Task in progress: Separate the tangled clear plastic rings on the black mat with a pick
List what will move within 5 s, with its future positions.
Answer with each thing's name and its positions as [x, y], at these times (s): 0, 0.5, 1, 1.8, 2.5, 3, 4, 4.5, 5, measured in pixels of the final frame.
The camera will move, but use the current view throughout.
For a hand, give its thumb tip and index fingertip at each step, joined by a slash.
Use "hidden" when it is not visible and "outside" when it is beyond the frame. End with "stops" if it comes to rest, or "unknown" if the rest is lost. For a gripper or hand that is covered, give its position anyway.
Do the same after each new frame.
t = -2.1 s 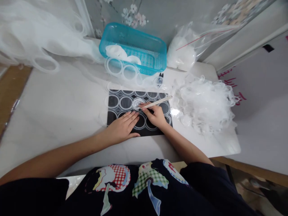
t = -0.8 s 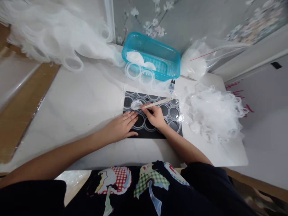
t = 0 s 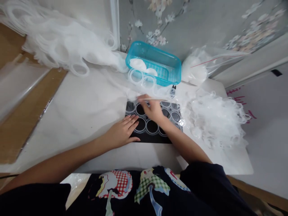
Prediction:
white-handled pick: [154, 100] [144, 102] [144, 103] [177, 109] [216, 115] [143, 105] [160, 110] [157, 112] [162, 113]
bunch of translucent plastic cut-outs: [132, 96] [127, 108] [127, 109] hidden hidden hidden hidden hidden hidden
left hand: [140, 140]/[138, 122] [138, 136]/[135, 120] [138, 135]/[135, 119] [137, 138]/[134, 120] [132, 128]/[133, 121] [135, 131]/[134, 122] [142, 137]/[142, 123] [143, 136]/[142, 122] [145, 138]/[143, 123]
right hand: [144, 98]/[140, 98] [132, 109]/[130, 111] [132, 110]/[130, 111] unknown

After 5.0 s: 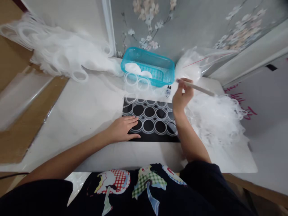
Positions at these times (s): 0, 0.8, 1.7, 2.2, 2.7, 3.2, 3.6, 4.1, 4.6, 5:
white-handled pick: [157, 112] [165, 114] [165, 113] [183, 111] [173, 116] [164, 130] [203, 113] [197, 107] [183, 110] [178, 111]
thin clear plastic loops: hidden hidden [150, 112] [156, 110] [158, 111] [156, 111] [161, 110] [167, 109] [167, 112] [164, 111]
left hand: [141, 137]/[139, 123] [148, 137]/[148, 123] [148, 139]/[149, 124] [154, 138]/[151, 125] [157, 134]/[157, 123] [157, 138]/[158, 125] [160, 132]/[159, 126] [160, 119]/[160, 116] [165, 106]/[162, 107] [162, 112]/[157, 111]

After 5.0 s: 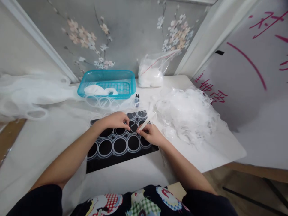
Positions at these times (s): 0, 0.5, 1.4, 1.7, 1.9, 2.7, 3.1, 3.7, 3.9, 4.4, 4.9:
white-handled pick: [146, 122] [146, 126] [147, 122] [147, 122] [147, 122] [137, 111] [120, 119] [151, 102] [170, 92] [181, 90] [134, 105]
thin clear plastic loops: [132, 127] [132, 123] [133, 121] [133, 121] [132, 121] [106, 122] [90, 138] [145, 112] [160, 105] [158, 101] [118, 120]
left hand: [131, 128]/[128, 128] [135, 114]/[137, 117] [128, 117]/[129, 120] [126, 115]/[127, 121] [125, 112]/[127, 114] [93, 124]/[110, 114] [82, 141]/[93, 133] [118, 106]/[128, 100] [138, 118]/[139, 112] [131, 109]/[131, 111] [116, 109]/[115, 111]
right hand: [138, 131]/[137, 134] [137, 130]/[135, 132] [138, 128]/[136, 131] [138, 128]/[136, 131] [138, 128]/[136, 131] [128, 109]/[116, 114] [111, 123]/[108, 129] [158, 98]/[131, 96] [179, 91]/[152, 87] [173, 87]/[166, 88] [122, 113]/[121, 116]

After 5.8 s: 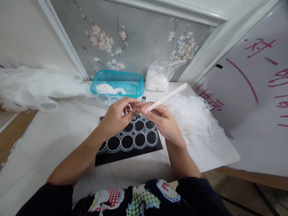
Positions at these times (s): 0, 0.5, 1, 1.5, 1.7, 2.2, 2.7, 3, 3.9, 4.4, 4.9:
white-handled pick: [164, 99] [153, 104] [152, 107] [182, 106] [168, 118] [150, 130] [150, 129] [159, 126] [174, 116] [164, 120] [160, 120]
thin clear plastic loops: [138, 110] [133, 117] [129, 115] [165, 113] hidden hidden hidden hidden hidden hidden hidden
left hand: [137, 110]/[141, 105] [134, 116]/[138, 118] [132, 115]/[130, 117] [140, 136]/[134, 134] [136, 134]/[133, 137] [120, 116]/[119, 117] [105, 114]/[103, 111] [112, 120]/[114, 119] [133, 125]/[135, 125] [146, 141]/[147, 131] [146, 140]/[148, 132]
right hand: [142, 111]/[140, 112] [139, 117]/[137, 120] [135, 126]/[133, 129] [186, 108]/[167, 117] [149, 131]/[147, 133] [139, 139]/[138, 140] [140, 138]/[138, 139] [148, 134]/[145, 136] [172, 123]/[163, 131] [152, 122]/[151, 126] [148, 125]/[147, 127]

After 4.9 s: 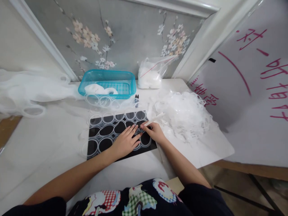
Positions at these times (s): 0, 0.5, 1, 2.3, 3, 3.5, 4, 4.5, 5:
white-handled pick: [153, 120] [153, 120] [152, 120] [152, 118] [153, 121] [150, 125] [232, 115] hidden [109, 146]
thin clear plastic loops: hidden hidden hidden [142, 124] [141, 125] [141, 125] [212, 99] [79, 199] [106, 170]
right hand: [141, 125]/[140, 128] [141, 125]/[140, 127] [141, 125]/[140, 127] [141, 124]/[140, 126] [142, 126]/[141, 127] [142, 128]/[139, 129] [189, 91]/[177, 95] unknown

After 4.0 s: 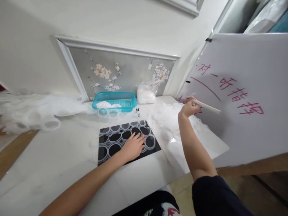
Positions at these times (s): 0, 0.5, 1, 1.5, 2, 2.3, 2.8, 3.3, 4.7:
white-handled pick: [205, 106] [151, 102] [135, 113] [142, 115] [118, 134] [115, 144] [115, 145] [115, 146] [117, 159]
thin clear plastic loops: [190, 99] [129, 123] [135, 124] hidden hidden hidden hidden hidden hidden
left hand: [145, 147]/[147, 141] [112, 120]/[121, 114] [117, 121]/[119, 117] [121, 135]/[123, 123] [106, 185]/[108, 184] [107, 180]/[109, 177] [107, 179]/[109, 176] stops
right hand: [176, 97]/[169, 100] [133, 109]/[131, 113] [136, 106]/[133, 115] [132, 120]/[130, 120] [104, 146]/[105, 148] [103, 160]/[104, 161] [103, 160]/[103, 161] [103, 160]/[103, 162] [103, 164]/[101, 169]

